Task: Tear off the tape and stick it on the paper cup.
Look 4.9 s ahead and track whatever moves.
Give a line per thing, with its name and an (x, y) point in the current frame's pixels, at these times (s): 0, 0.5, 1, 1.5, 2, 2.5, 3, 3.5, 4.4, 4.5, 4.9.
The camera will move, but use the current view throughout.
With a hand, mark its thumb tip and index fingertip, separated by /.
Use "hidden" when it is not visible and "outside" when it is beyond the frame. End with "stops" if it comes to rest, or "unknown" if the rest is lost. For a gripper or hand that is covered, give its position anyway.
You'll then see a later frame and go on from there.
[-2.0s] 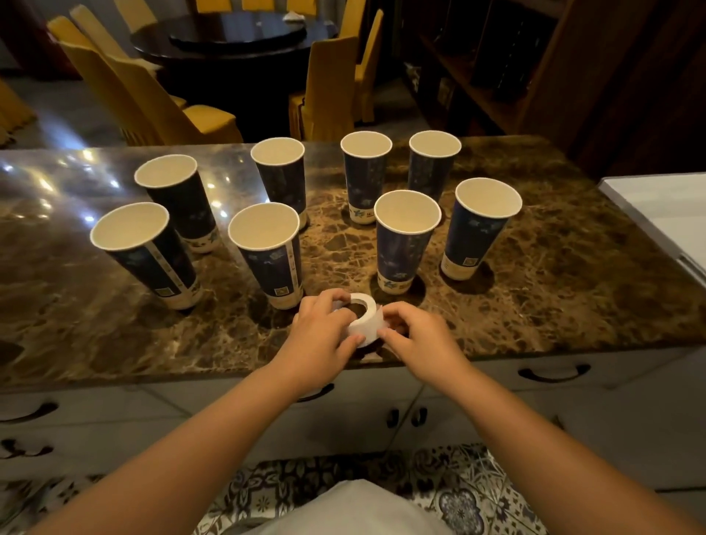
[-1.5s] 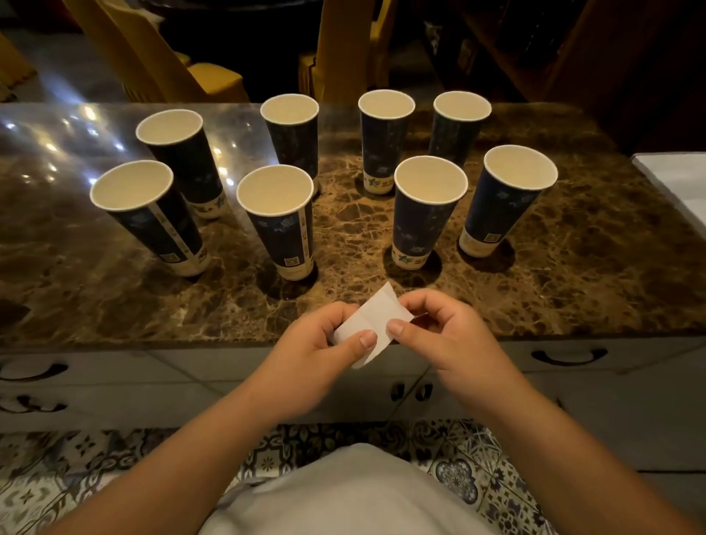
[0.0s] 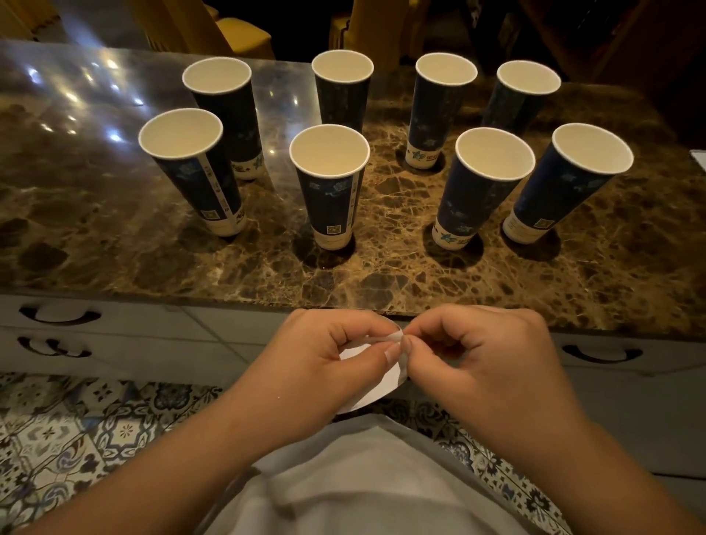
white label tape roll: (372, 377) (381, 360) (412, 258) (407, 263) stops
blue paper cup: (196, 172) (196, 172) (196, 172) (196, 172) (196, 172) (196, 172) (195, 165) (153, 180) (133, 212) (131, 211) (139, 218)
white piece of tape: hidden (454, 310) (518, 296) (536, 299) (431, 328) (238, 252) (196, 225) (192, 220) (151, 238) (147, 236) (146, 251)
left hand: (401, 343)/(418, 349) (398, 319)/(411, 327) (425, 271)/(421, 265) (452, 272)/(431, 244) (422, 323)/(418, 332) (237, 272)/(246, 268) (218, 219)/(162, 168) (157, 204)/(195, 194) (147, 243)/(174, 217) (147, 244)/(177, 219) (131, 233)/(192, 219)
right hand: (401, 339)/(397, 349) (459, 299)/(458, 318) (535, 298)/(527, 305) (550, 306)/(545, 303) (451, 337)/(437, 320) (257, 261)/(251, 252) (214, 226)/(213, 227) (208, 232)/(198, 223) (150, 232)/(166, 226) (138, 231)/(175, 216) (138, 243)/(183, 205)

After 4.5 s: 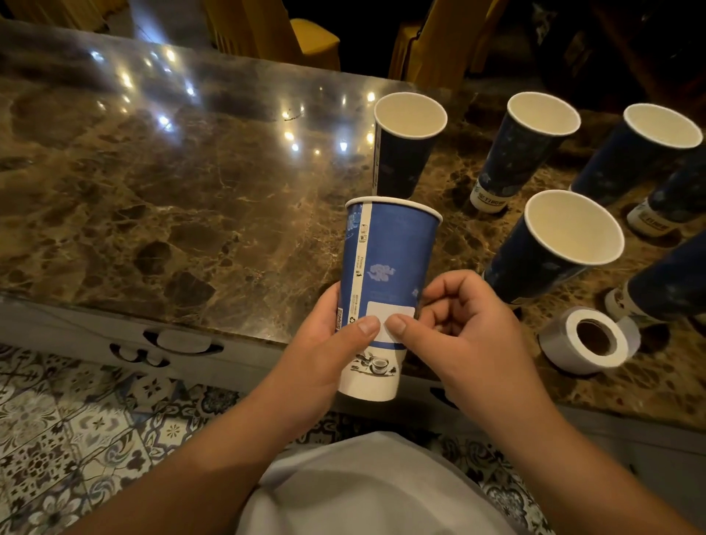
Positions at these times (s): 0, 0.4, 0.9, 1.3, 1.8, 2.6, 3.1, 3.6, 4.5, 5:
white label tape roll: (585, 342) (585, 342) (585, 342) (585, 342) (585, 342) (584, 338) (577, 340) (636, 387) (627, 366) (626, 357)
blue paper cup: (382, 293) (398, 305) (400, 284) (373, 249) (348, 232) (338, 231) stops
white piece of tape: (389, 321) (394, 342) (394, 335) (371, 293) (352, 276) stops
left hand: (379, 326)/(383, 285) (400, 329)/(400, 287) (396, 347)/(387, 282) (370, 300)/(360, 242) (350, 292)/(340, 237) (610, 408)/(619, 369) (642, 372)/(612, 363) outside (669, 384)/(658, 377) (639, 372)/(661, 375)
right hand: (387, 316)/(416, 297) (392, 334)/(409, 277) (405, 325)/(422, 264) (395, 318)/(422, 258) (363, 308)/(378, 250) (634, 390)/(637, 358) (670, 388)/(659, 352) outside (703, 382)/outside (688, 357)/outside

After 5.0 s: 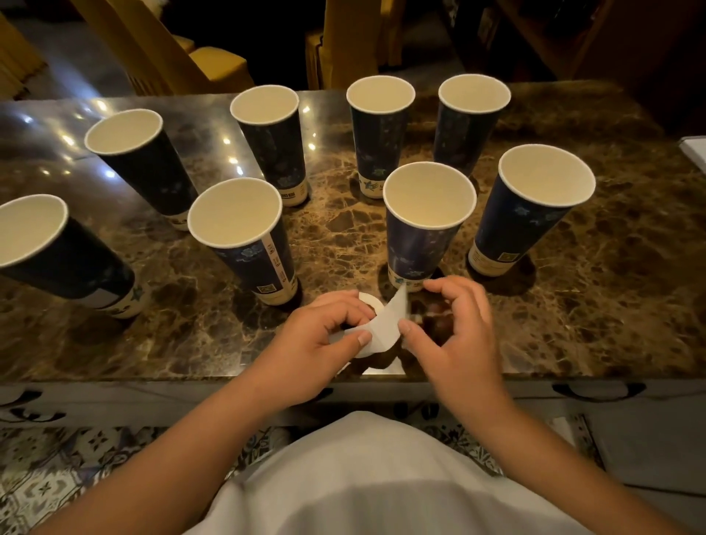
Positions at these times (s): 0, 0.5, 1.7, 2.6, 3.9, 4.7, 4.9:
white label tape roll: (372, 324) (358, 319) (359, 323) (337, 322) stops
blue paper cup: (247, 240) (247, 240) (247, 240) (247, 240) (283, 303) (279, 322) (282, 325)
white piece of tape: hidden hidden (416, 301) (373, 353) (317, 348) (316, 353) (307, 356)
left hand: (365, 337)/(375, 336) (366, 333)/(379, 337) (364, 318)/(355, 285) (371, 362)/(370, 366) (287, 333)/(285, 287) (303, 370)/(287, 306) (308, 380)/(302, 309)
right hand: (405, 313)/(420, 283) (372, 338)/(374, 335) (433, 305)/(419, 300) (378, 349)/(370, 345) (310, 341)/(311, 338) (304, 351)/(315, 349) (304, 365)/(329, 346)

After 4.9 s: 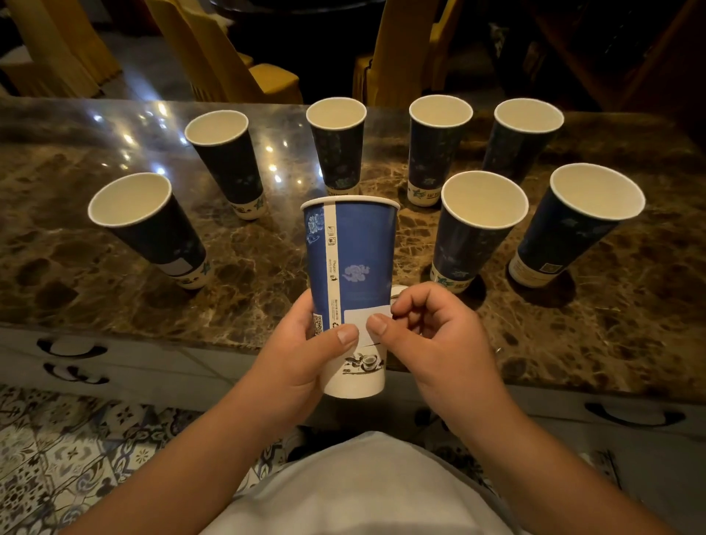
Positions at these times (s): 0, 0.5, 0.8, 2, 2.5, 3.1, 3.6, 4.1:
white label tape roll: (397, 293) (397, 293) (397, 293) (409, 298) (410, 295) (413, 311) (425, 310) (429, 309)
blue paper cup: (352, 293) (362, 293) (290, 240) (271, 242) stops
white piece of tape: (366, 327) (363, 333) (310, 288) (299, 281) stops
left hand: (373, 341)/(360, 290) (372, 338)/(367, 292) (315, 297)/(280, 238) (411, 330)/(413, 326) (404, 313)/(410, 318) (399, 330)/(406, 334) (413, 335)/(422, 343) (414, 337)/(428, 343)
right hand: (373, 325)/(390, 317) (376, 321)/(398, 307) (383, 317)/(386, 304) (436, 295)/(429, 286) (439, 306)/(449, 272) (461, 310)/(482, 279) (415, 339)/(413, 334) (422, 337)/(417, 339)

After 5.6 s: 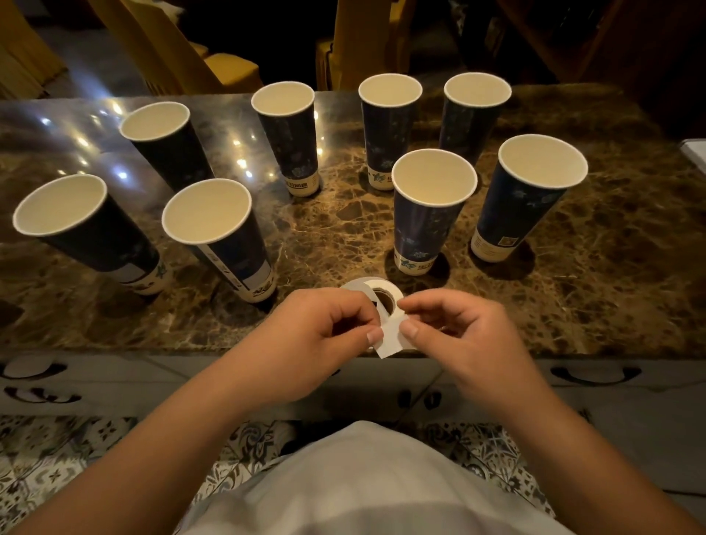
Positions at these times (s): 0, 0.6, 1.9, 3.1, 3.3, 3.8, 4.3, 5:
white label tape roll: (376, 304) (376, 304) (376, 304) (376, 304) (378, 284) (371, 285) (384, 290) (388, 303)
blue paper cup: (427, 210) (427, 210) (403, 232) (352, 192) (341, 197) stops
white piece of tape: (393, 335) (452, 285) (419, 259) hidden hidden (359, 237) stops
left hand: (383, 332)/(386, 341) (415, 255)/(378, 193) (421, 256)/(393, 219) (364, 237)/(330, 177) (362, 237)/(318, 186) (346, 289)/(337, 249) (375, 313)/(377, 315) (381, 307)/(387, 307)
right hand: (401, 324)/(394, 305) (467, 281)/(466, 274) (432, 253)/(432, 242) (393, 299)/(398, 272) (385, 312)/(386, 274) (364, 336)/(363, 300) (409, 294)/(405, 275) (413, 289)/(416, 265)

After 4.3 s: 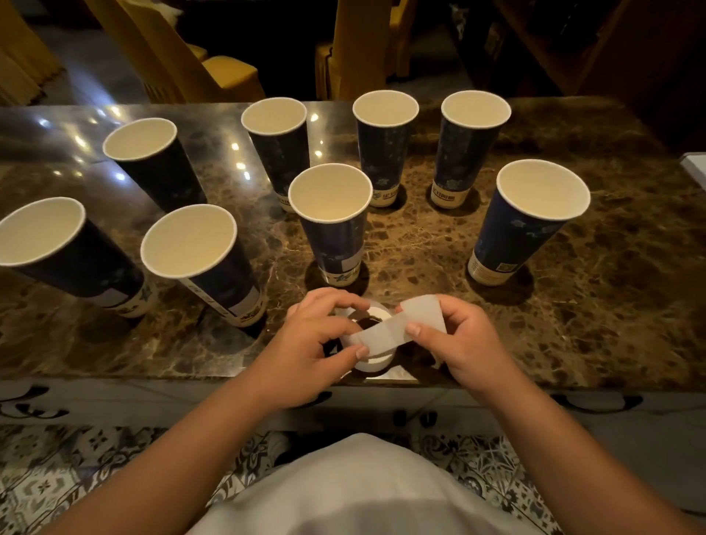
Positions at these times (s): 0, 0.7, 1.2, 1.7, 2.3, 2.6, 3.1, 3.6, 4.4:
white label tape roll: (373, 336) (378, 346) (379, 347) (381, 348) (394, 367) stops
blue paper cup: (524, 221) (524, 221) (524, 221) (524, 221) (524, 221) (524, 221) (524, 221) (527, 221) (510, 275)
white piece of tape: hidden hidden hidden (388, 337) (434, 309) (430, 319) (476, 332) (559, 320) (531, 310)
left hand: (367, 347)/(369, 347) (373, 340)/(379, 341) (373, 344)/(389, 344) (376, 340)/(388, 340) (413, 291)/(418, 327) (418, 310)/(416, 326) (472, 323)/(469, 328) (529, 265)/(482, 185) (518, 240)/(501, 250)
right hand: (403, 326)/(398, 306) (406, 324)/(410, 300) (375, 345)/(382, 344) (402, 333)/(399, 343) (453, 312)/(453, 313) (445, 328)/(446, 322) (486, 326)/(488, 326) (576, 321)/(577, 323) (539, 312)/(552, 311)

